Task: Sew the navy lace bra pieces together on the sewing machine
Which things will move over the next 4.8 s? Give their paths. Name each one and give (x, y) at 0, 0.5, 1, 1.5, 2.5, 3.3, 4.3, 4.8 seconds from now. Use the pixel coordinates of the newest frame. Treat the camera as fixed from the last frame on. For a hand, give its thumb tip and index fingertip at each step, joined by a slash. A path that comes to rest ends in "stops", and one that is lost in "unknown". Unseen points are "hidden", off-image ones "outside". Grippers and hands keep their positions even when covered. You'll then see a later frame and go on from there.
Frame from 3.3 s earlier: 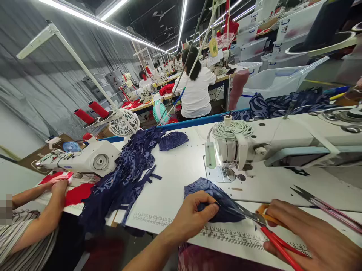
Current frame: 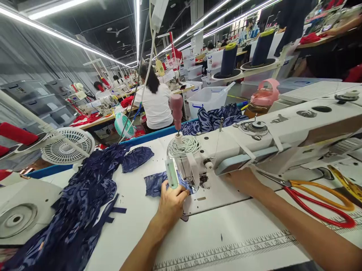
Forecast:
left hand: (177, 196)/(190, 193) (178, 198)/(189, 193) (179, 197)/(189, 192) (193, 200)/(195, 199) (197, 199)/(193, 205) (182, 190)/(185, 197) (184, 192)/(184, 195) (180, 193)/(187, 192)

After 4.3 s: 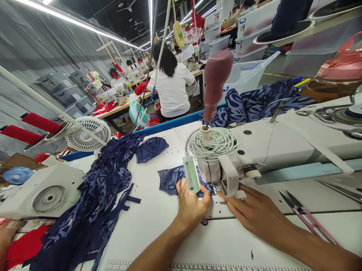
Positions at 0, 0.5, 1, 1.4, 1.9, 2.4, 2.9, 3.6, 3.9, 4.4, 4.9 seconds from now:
blue patterned lace bra piece: (178, 180) (178, 178) (177, 179) (177, 179) (177, 180) (176, 179) (175, 176) stops
left hand: (202, 192)/(203, 195) (198, 194)/(206, 193) (198, 196)/(211, 195) (199, 199)/(211, 195) (195, 201)/(211, 195) (196, 203)/(212, 195) (193, 201)/(209, 189) (196, 197)/(207, 188) (195, 196)/(206, 187) (189, 194)/(204, 191) (193, 197)/(208, 190)
right hand: (234, 200)/(218, 197) (238, 198)/(215, 189) (237, 193)/(238, 204) (241, 194)/(234, 197) (233, 199)/(215, 190) (240, 200)/(230, 204) (242, 198)/(246, 214) (246, 201)/(243, 211) (246, 202)/(235, 206) (247, 191)/(235, 192) (246, 190)/(235, 190)

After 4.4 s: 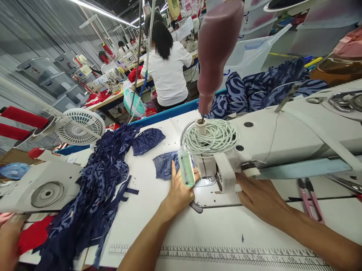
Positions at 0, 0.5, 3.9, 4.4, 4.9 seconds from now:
pink thread snips: (309, 198) (309, 198) hidden hidden (299, 218)
blue patterned lace bra piece: (169, 165) (170, 166) (184, 201) (184, 205) outside
left hand: (185, 184)/(200, 181) (189, 187)/(204, 181) (193, 211)/(196, 218) (188, 213)/(196, 216) (205, 259)/(194, 222)

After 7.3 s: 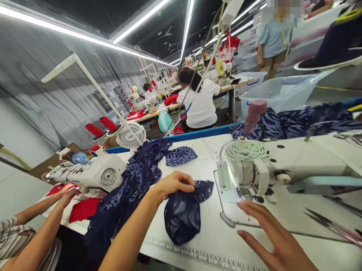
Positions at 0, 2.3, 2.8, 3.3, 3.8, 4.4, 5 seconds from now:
scissors with red and orange handles: (351, 209) (278, 258) (333, 252) outside stops
blue patterned lace bra piece: (203, 190) (203, 190) (203, 190) (203, 190) (217, 218) (216, 216) (224, 233)
dark navy lace bra cup: (182, 215) outside (233, 269) outside outside outside (204, 243)
left hand: (198, 189)/(193, 187) (248, 245)/(247, 247) (235, 233)/(233, 236) (248, 241)/(249, 242) (247, 238)/(246, 241) (251, 237)/(245, 242) (218, 213)/(221, 215)
right hand: (240, 232)/(236, 211) outside unknown

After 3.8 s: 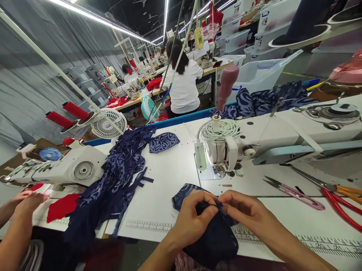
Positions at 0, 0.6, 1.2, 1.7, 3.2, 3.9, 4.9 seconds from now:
blue patterned lace bra piece: (193, 194) (193, 193) (200, 201) (213, 179) (212, 177) (214, 176) (215, 175)
dark navy lace bra cup: (212, 238) (215, 236) (181, 219) (201, 208) (202, 207) (201, 204) (202, 202)
left hand: (218, 207)/(217, 209) (221, 206)/(216, 210) (195, 190)/(198, 191) (208, 176)/(207, 178) (205, 178)/(208, 180) (211, 172)/(213, 171) (210, 172)/(210, 172)
right hand: (220, 202)/(219, 208) (220, 205)/(224, 212) (200, 188)/(202, 194) (226, 186)/(217, 185) (222, 188)/(219, 181) (232, 191)/(219, 187) (233, 191)/(217, 186)

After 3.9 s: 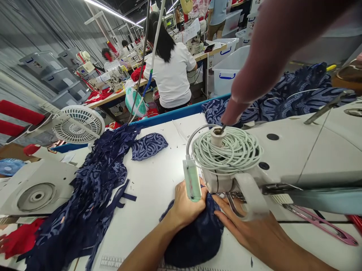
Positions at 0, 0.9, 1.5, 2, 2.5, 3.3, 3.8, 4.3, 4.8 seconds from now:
blue patterned lace bra piece: (209, 214) (209, 211) (211, 209) (213, 211) (212, 209) (199, 219) (217, 250) (221, 250) (220, 239)
dark navy lace bra cup: (193, 235) (194, 231) (195, 230) (195, 231) (196, 230) (187, 244) outside outside outside
left hand: (204, 188)/(207, 187) (203, 187)/(203, 187) (204, 186)/(200, 191) (205, 187)/(204, 186) unknown
right hand: (230, 212)/(214, 206) (231, 212)/(212, 205) (248, 200)/(237, 201) (250, 198)/(235, 196) (232, 203)/(214, 195) (234, 205)/(222, 203) (208, 262)/(211, 262) (229, 263)/(218, 249) (223, 254)/(221, 241)

